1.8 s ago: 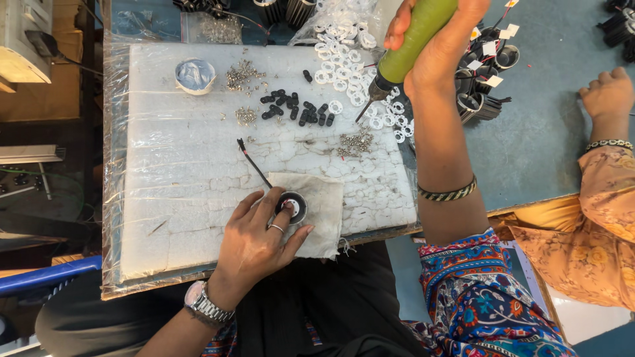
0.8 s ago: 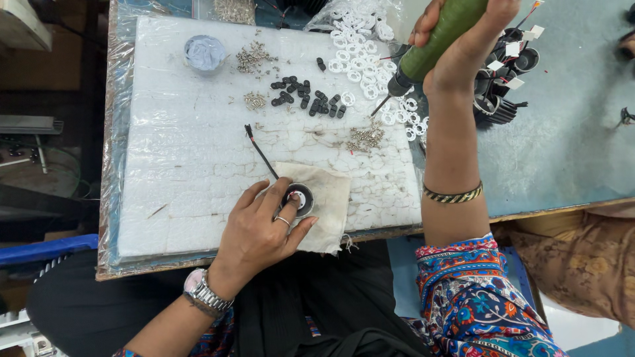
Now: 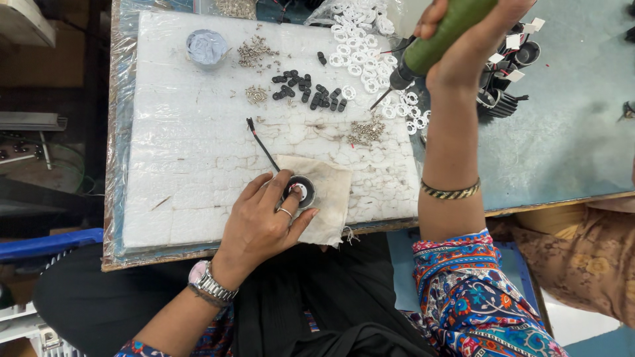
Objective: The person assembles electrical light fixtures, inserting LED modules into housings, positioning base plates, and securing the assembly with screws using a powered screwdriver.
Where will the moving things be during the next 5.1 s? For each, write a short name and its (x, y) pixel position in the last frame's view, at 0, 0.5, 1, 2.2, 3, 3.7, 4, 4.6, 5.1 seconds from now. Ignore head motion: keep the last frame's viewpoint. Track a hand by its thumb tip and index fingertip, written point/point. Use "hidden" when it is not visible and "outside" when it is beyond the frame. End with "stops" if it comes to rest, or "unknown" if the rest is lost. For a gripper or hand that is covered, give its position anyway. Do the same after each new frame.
green electric screwdriver: (443, 32) (476, 122) (439, 139) (428, 139) (438, 118) (426, 106) (425, 99) (476, 108) (460, 118)
right hand: (529, 3)/(453, 1) (593, 100)/(499, 107) (516, 111)/(481, 129) (510, 100)/(472, 103) (551, 126)/(453, 85) (543, 122)/(411, 84) (548, 118)/(409, 88) outside/(453, 89) (588, 140)/(461, 87)

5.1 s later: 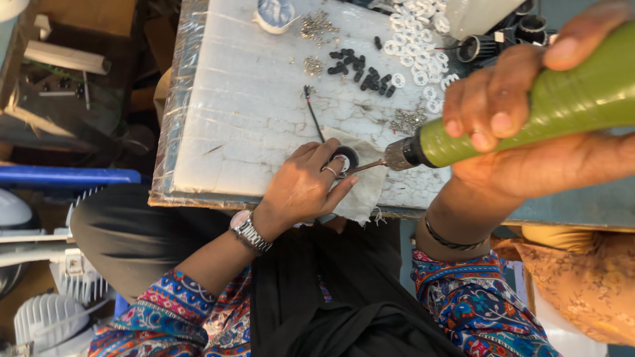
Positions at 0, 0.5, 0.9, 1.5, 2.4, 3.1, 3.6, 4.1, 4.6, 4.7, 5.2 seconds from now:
green electric screwdriver: (541, 109) (527, 118) (518, 118) (519, 118) (543, 73) (551, 9) outside (457, 41) (465, 68) (480, 74) (465, 68)
right hand: outside/(551, 76) outside/(566, 75) (634, 138)/(555, 78) (632, 158)/(548, 82) (610, 131)/(473, 73) (589, 83)/(443, 54) (561, 52)/(426, 46) (541, 51)/(417, 36) (551, 92)/(430, 51) (573, 110)/(440, 61) (554, 97)/(430, 56)

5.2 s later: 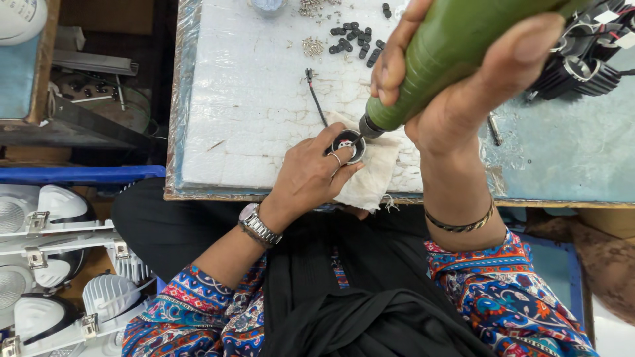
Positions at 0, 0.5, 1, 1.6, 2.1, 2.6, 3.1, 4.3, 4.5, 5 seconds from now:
green electric screwdriver: (451, 42) (442, 34) (465, 33) outside outside (499, 1) (480, 48) (461, 48) (466, 53) (491, 58)
right hand: (553, 67)/(418, 31) (551, 49)/(415, 47) (595, 60)/(430, 36) (534, 31)/outside (541, 31)/outside (552, 48)/(421, 7) (606, 62)/(442, 26) (560, 75)/(426, 48) (560, 81)/(427, 51) (613, 105)/(450, 52)

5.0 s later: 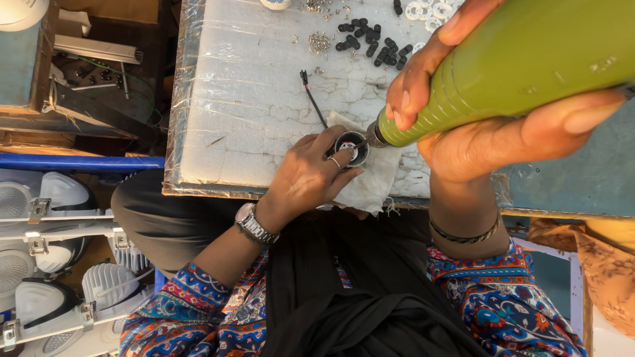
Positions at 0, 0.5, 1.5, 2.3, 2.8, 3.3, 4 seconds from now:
green electric screwdriver: (496, 61) (494, 50) (530, 3) (512, 45) (523, 102) (515, 113) (503, 132)
black round LED housing with wire: (350, 150) (347, 153) (336, 171) (343, 152) (340, 162) (343, 154) (346, 160)
left hand: (358, 173)/(351, 154) (355, 173)/(348, 158) (348, 185)/(337, 171) (358, 178)/(346, 134) (349, 173)/(349, 145) (368, 170)/(347, 129) (338, 185)/(344, 161)
right hand: outside/(451, 51) outside/(447, 43) outside/(481, 5) outside/(513, 42) (617, 98)/(541, 98) unknown

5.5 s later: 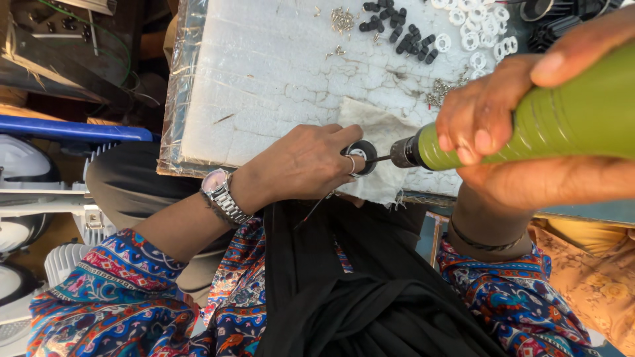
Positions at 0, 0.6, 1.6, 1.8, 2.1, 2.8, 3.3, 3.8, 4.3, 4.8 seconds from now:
green electric screwdriver: (541, 124) (556, 152) (555, 93) (556, 122) (559, 114) (561, 114) (576, 113) (586, 85) (600, 56) (588, 62)
left hand: (350, 179)/(350, 167) (348, 179)/(353, 160) (352, 177)/(357, 156) (349, 178)/(357, 156) (348, 176)/(356, 155) (351, 174)/(356, 152) (355, 174)/(354, 153) (356, 178)/(354, 156) (354, 175)/(352, 151) (357, 172)/(352, 149)
right hand: outside/(544, 74) outside/(536, 114) outside/(532, 78) outside/(543, 94) outside/(541, 93) outside/(520, 77) outside/(546, 75) outside/(544, 51) outside/(605, 23) outside/(592, 33)

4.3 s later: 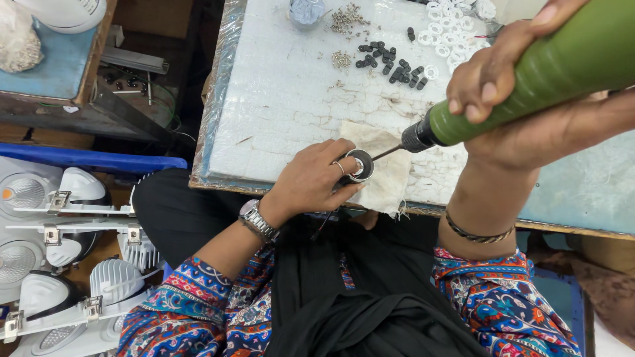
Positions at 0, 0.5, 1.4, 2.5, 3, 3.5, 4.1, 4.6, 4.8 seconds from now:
green electric screwdriver: (536, 77) (529, 83) (504, 78) (515, 86) (517, 85) (549, 93) (520, 115) (523, 115) (528, 116)
left hand: (356, 189)/(353, 168) (359, 187)/(354, 167) (358, 186)/(355, 167) (359, 187)/(357, 168) (358, 187)/(356, 168) (357, 187)/(365, 155) stops
right hand: outside/(534, 53) outside/(527, 61) outside/(482, 70) outside/(503, 59) outside/(505, 81) outside/(568, 73) outside/(528, 87) (633, 144)/(534, 78) outside/(553, 71)

